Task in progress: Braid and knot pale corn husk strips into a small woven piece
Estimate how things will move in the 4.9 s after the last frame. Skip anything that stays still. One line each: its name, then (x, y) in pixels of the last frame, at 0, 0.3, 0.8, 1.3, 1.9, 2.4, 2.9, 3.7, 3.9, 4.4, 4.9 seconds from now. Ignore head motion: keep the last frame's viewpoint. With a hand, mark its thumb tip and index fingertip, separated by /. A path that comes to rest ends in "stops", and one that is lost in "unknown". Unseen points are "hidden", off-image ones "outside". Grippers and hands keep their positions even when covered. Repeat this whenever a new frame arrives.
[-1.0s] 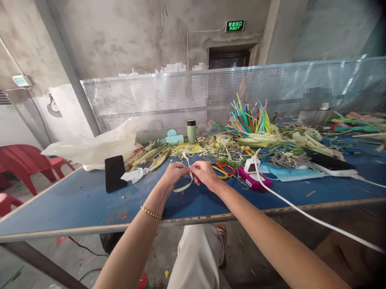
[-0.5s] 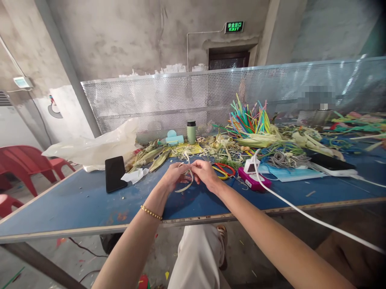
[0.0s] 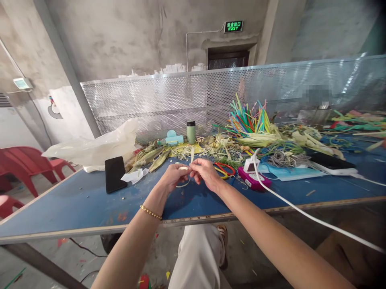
right hand: (190, 164)/(192, 167) (189, 165)/(191, 168) (191, 168)/(192, 171) (189, 167)/(191, 172) (188, 169)/(191, 171) (186, 168)/(191, 171) (189, 167)/(192, 171) (186, 169)/(190, 171) (185, 169)/(191, 172) (185, 174)/(191, 176) (185, 176)/(189, 178)

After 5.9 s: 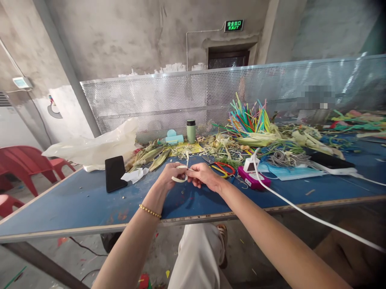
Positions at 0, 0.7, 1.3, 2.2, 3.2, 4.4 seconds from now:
right hand: (183, 173)/(189, 178) (186, 178)/(190, 179) (185, 176)/(190, 179) (190, 171)/(191, 171) stops

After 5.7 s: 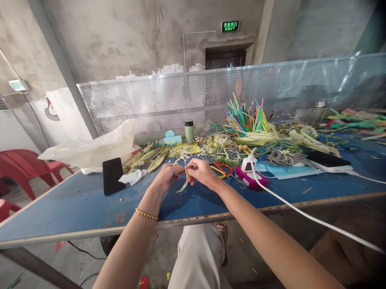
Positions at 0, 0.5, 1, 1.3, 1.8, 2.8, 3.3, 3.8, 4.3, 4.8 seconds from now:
pale corn husk strip braid: (185, 170) (185, 171) (182, 169) (182, 166) (186, 162) (183, 161) (186, 165) (189, 168) stops
left hand: (184, 170)/(183, 171) (187, 167)/(186, 171) (183, 167)/(185, 163) (183, 162)/(184, 161) (192, 164)/(192, 173) (190, 161)/(189, 165) (193, 166)/(190, 173) (194, 170)/(191, 176) (195, 167)/(191, 170) (195, 170)/(192, 173)
right hand: (188, 173)/(188, 170) (186, 169)/(188, 169) (184, 170)/(185, 172) (184, 168)/(185, 169) (189, 160)/(190, 161) (194, 164)/(190, 161) (189, 164)/(191, 163) (189, 163)/(190, 167) stops

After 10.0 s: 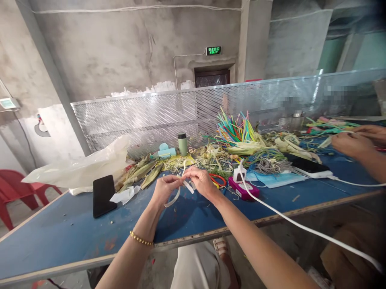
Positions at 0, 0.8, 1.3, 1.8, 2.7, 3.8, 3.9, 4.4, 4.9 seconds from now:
pale corn husk strip braid: (182, 178) (178, 179) (175, 183) (172, 186) (177, 178) (185, 180) (184, 180) (180, 179) (178, 180)
left hand: (184, 180)/(183, 184) (179, 180)/(178, 183) (174, 176)/(174, 178) (176, 176)/(172, 179) (178, 177)/(176, 178) (187, 180)/(183, 185) (187, 180)/(183, 185) (181, 178)/(178, 185) (180, 177)/(177, 185)
right hand: (190, 176)/(182, 181) (190, 168)/(192, 174) (179, 185)/(182, 187) (175, 185)/(177, 188) (179, 177)/(178, 180) (182, 175)/(188, 182) (182, 175)/(188, 182) (183, 173)/(186, 182) (176, 186)/(182, 193)

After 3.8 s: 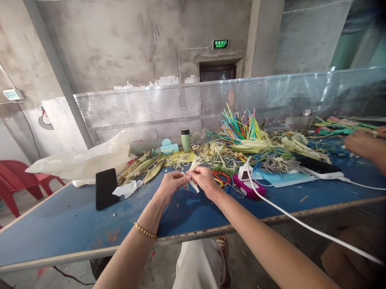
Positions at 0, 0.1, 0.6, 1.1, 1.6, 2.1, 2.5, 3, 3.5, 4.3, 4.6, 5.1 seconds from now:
pale corn husk strip braid: (189, 176) (188, 176) (183, 175) (182, 176) (181, 178) (178, 176) (184, 175) (185, 174) (184, 177) (181, 175) (177, 173) (180, 172)
left hand: (192, 176)/(187, 182) (191, 176)/(187, 182) (184, 174)/(181, 181) (183, 173)/(180, 180) (181, 172)/(179, 178) (183, 173)/(180, 178) (185, 179)/(180, 185) (186, 177)/(182, 183) (189, 178)/(181, 187) (184, 174)/(180, 181) (180, 172)/(176, 176) (181, 170)/(178, 174)
right hand: (186, 171)/(192, 178) (186, 171)/(192, 178) (187, 169)/(190, 178) (179, 181)/(185, 189) (186, 182)/(185, 184) (185, 181)/(180, 180) (188, 173)/(188, 177) (187, 174)/(188, 177) (185, 175)/(187, 178) (186, 173)/(187, 176) stops

